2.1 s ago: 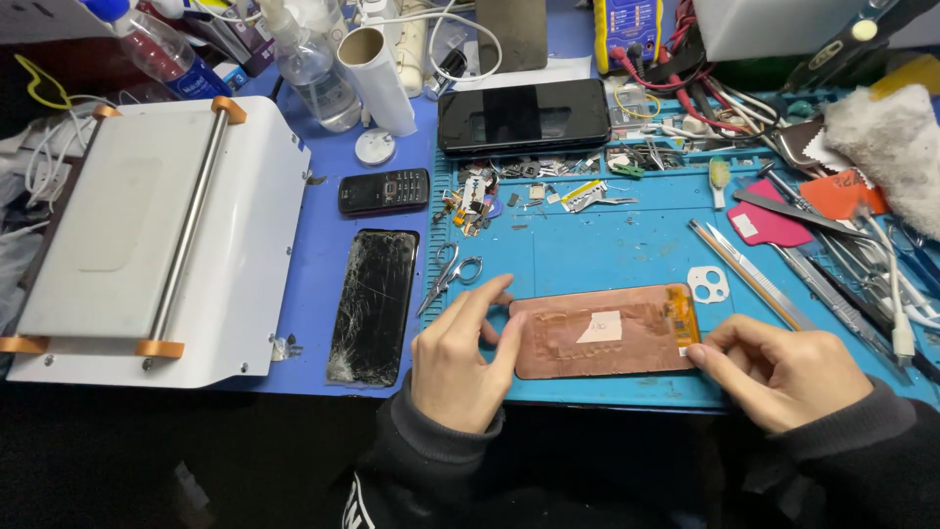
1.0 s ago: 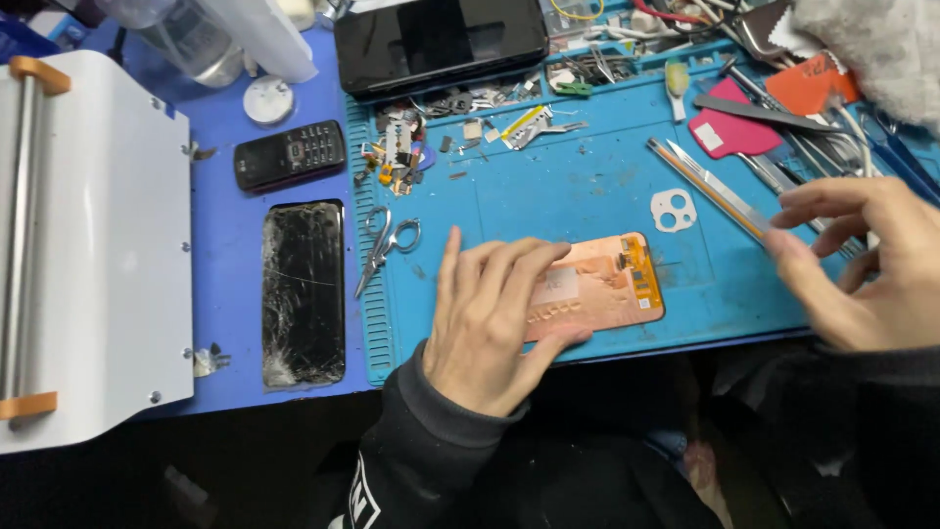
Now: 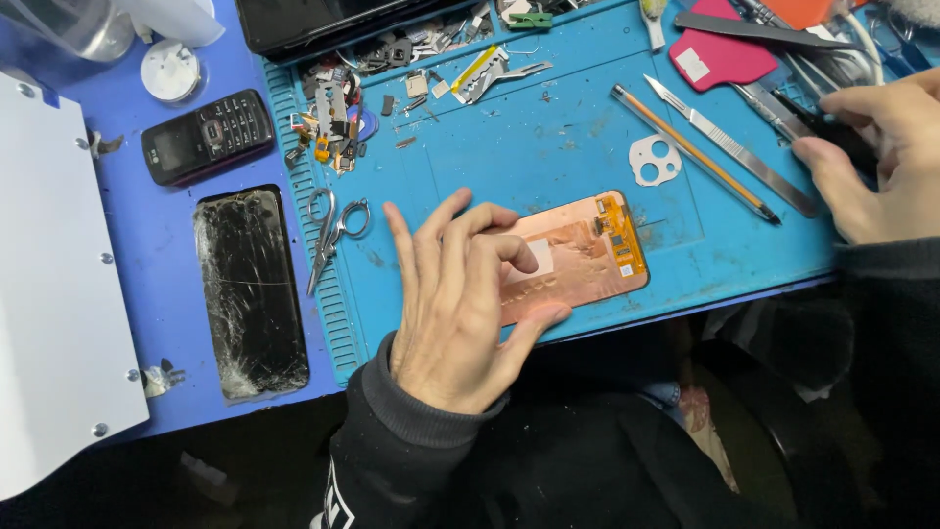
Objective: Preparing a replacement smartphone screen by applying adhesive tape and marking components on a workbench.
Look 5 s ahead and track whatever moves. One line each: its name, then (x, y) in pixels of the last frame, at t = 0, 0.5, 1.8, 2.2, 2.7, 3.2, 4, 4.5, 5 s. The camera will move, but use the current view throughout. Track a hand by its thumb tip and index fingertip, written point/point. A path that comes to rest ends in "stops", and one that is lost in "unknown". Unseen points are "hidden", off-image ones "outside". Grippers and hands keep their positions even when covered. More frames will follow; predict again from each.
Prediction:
copper-backed replacement phone screen: (555, 257) (539, 264) (549, 267) (553, 266) (541, 271) (533, 273) stops
double-ended metal spudger: hidden hidden hidden hidden hidden (849, 136) (591, 240) (600, 261) (577, 262)
left hand: (564, 311)/(518, 257) (555, 319)/(509, 253) (561, 316)/(530, 260) (561, 314)/(532, 265) (556, 326)/(524, 280) (559, 327)/(491, 217) (469, 277)/(473, 267) (475, 288)/(480, 272) (456, 293)/(392, 237)
right hand: (813, 156)/(840, 128) (787, 138)/(799, 128) (896, 119)/(938, 87) (796, 174)/(831, 157) (802, 161)/(804, 146) (829, 171)/(800, 163) (747, 222)/(734, 199) (735, 228)/(735, 180) (702, 229)/(690, 235)

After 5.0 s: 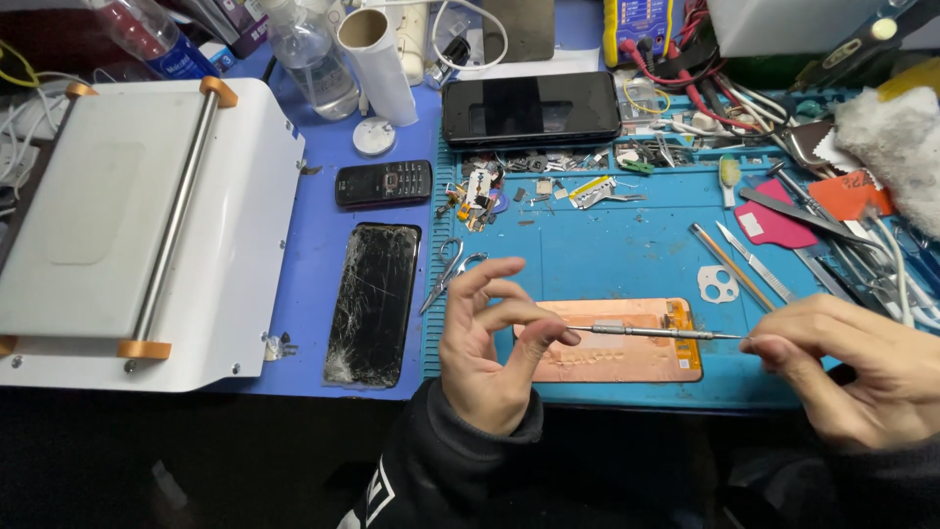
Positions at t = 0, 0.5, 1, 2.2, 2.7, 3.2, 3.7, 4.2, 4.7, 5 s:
copper-backed replacement phone screen: (607, 341) (607, 341) (607, 341) (607, 341) (611, 340) (601, 349) (594, 348) (585, 336) (579, 354) (578, 357)
double-ended metal spudger: (654, 332) (714, 304) (651, 321) (665, 287) (854, 307) (832, 322) (835, 316) (833, 287) (802, 347) (809, 377)
left hand: (558, 323)/(521, 271) (538, 305)/(510, 269) (556, 309)/(551, 299) (584, 323)/(589, 311) (629, 381)/(618, 306) (627, 401)/(623, 319) (679, 439)/(675, 338) (672, 415)/(667, 310) (646, 360)/(659, 316) (644, 358)/(655, 316)
right hand: (763, 339)/(752, 341) (828, 330)/(818, 350) (767, 328)/(765, 325) (703, 280)/(719, 241) (770, 293)/(761, 294) (746, 309)/(739, 300) (737, 302)/(733, 294) (790, 270)/(788, 275) (741, 331)/(749, 330) (749, 361)/(746, 365)

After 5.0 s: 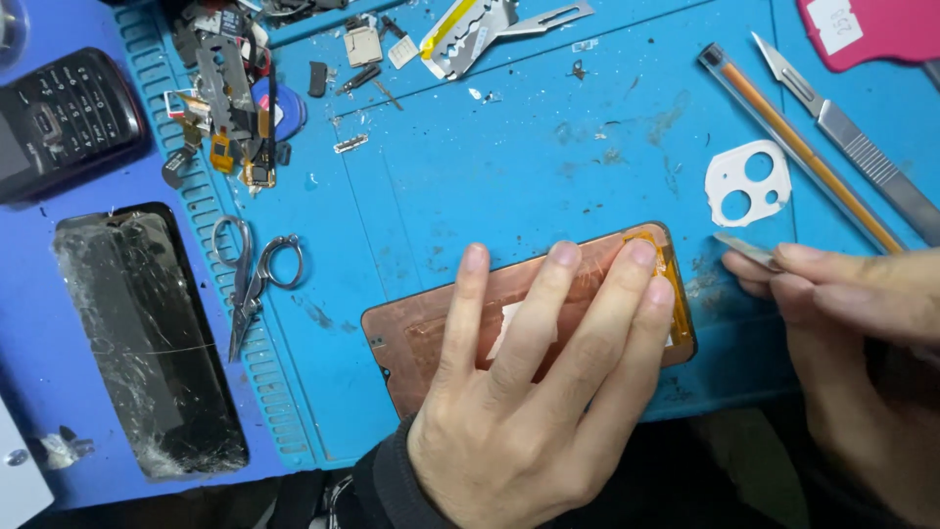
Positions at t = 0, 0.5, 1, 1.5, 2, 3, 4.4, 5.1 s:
double-ended metal spudger: (889, 312) (874, 317) (858, 299) (850, 295) (846, 296) (847, 286) (846, 266) (845, 253)
left hand: (635, 354)/(655, 281) (629, 340)/(655, 278) (645, 344)/(659, 283) (646, 334)/(656, 280) (642, 336)/(651, 284) (639, 343)/(647, 274) (638, 333)/(646, 273) (640, 334)/(643, 278)
right hand: (788, 280)/(782, 283) (793, 279)/(788, 275) (781, 272)/(781, 259) (777, 268)/(775, 275) (767, 274)/(777, 280) (761, 268)/(774, 283) (756, 229)/(732, 222) (738, 220)/(755, 251)

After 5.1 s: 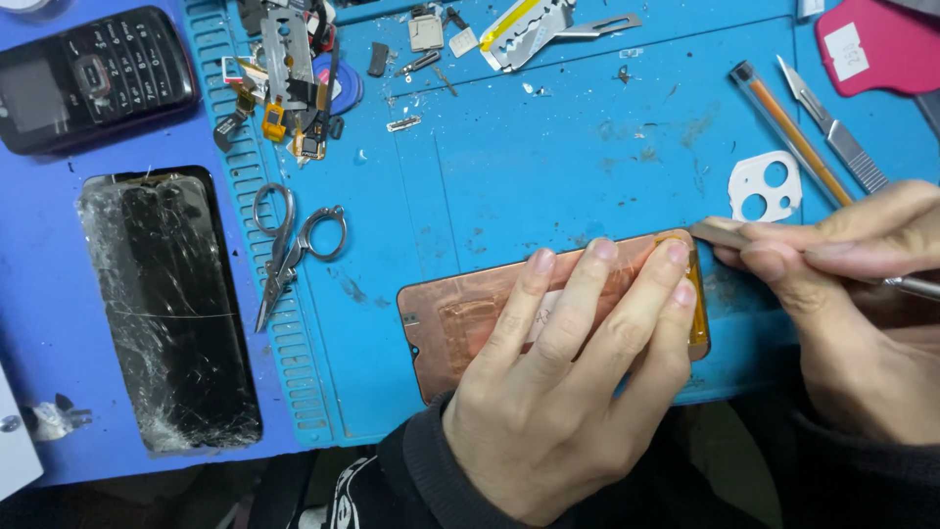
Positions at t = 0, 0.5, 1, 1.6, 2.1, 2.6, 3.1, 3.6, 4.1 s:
right hand: (763, 235)/(776, 267) (763, 237)/(766, 257) (757, 236)/(775, 268) (764, 235)/(783, 268) (750, 230)/(746, 246) (764, 242)/(756, 258) (755, 233)/(743, 240) (751, 236)/(745, 232) (763, 227)/(758, 242)

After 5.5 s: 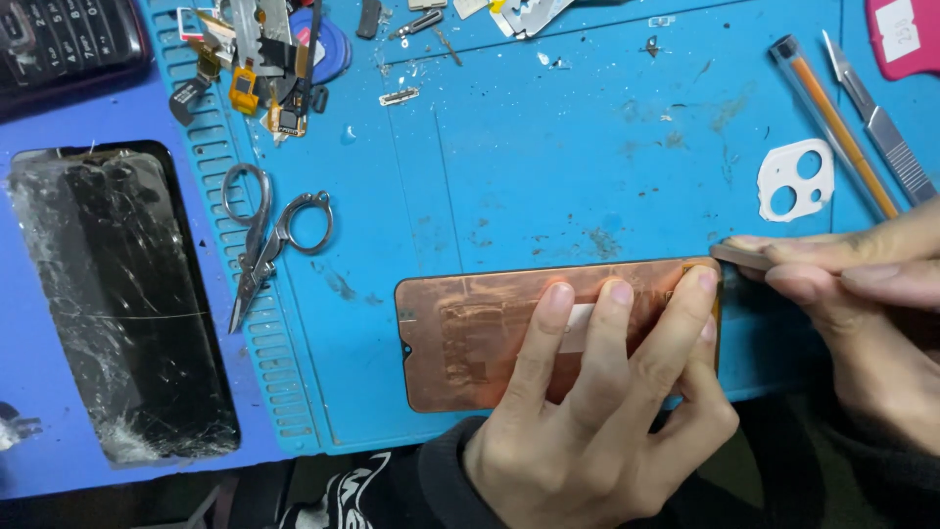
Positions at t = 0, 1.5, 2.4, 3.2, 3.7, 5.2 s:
double-ended metal spudger: (884, 285) (889, 279) (878, 277) (880, 263) (890, 268) (897, 269)
left hand: (675, 350)/(661, 352) (685, 353)/(671, 345) (694, 351)/(673, 343) (678, 348)/(663, 352) (682, 354)/(663, 354) (670, 360)/(668, 364)
right hand: (796, 270)/(742, 254) (807, 271)/(762, 257) (807, 275)/(755, 256) (812, 258)/(750, 251) (801, 265)/(751, 255) (832, 250)/(802, 256)

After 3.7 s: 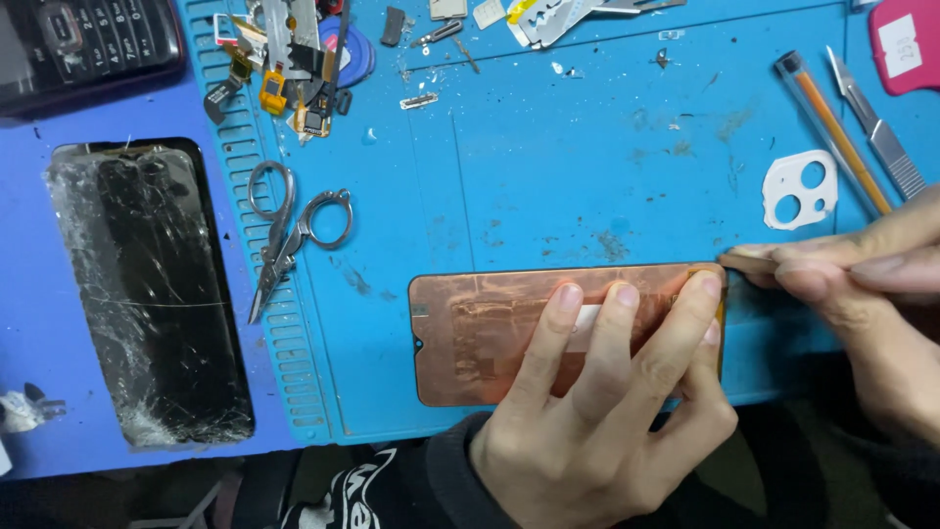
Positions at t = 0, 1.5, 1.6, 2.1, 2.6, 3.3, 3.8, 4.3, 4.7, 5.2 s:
right hand: (801, 276)/(752, 265) (835, 262)/(804, 267) (834, 266)/(798, 275) (830, 265)/(796, 267) (821, 262)/(778, 262) (828, 273)/(778, 267) (824, 276)/(779, 264) (804, 262)/(781, 263) (814, 263)/(807, 266) (808, 265)/(786, 263)

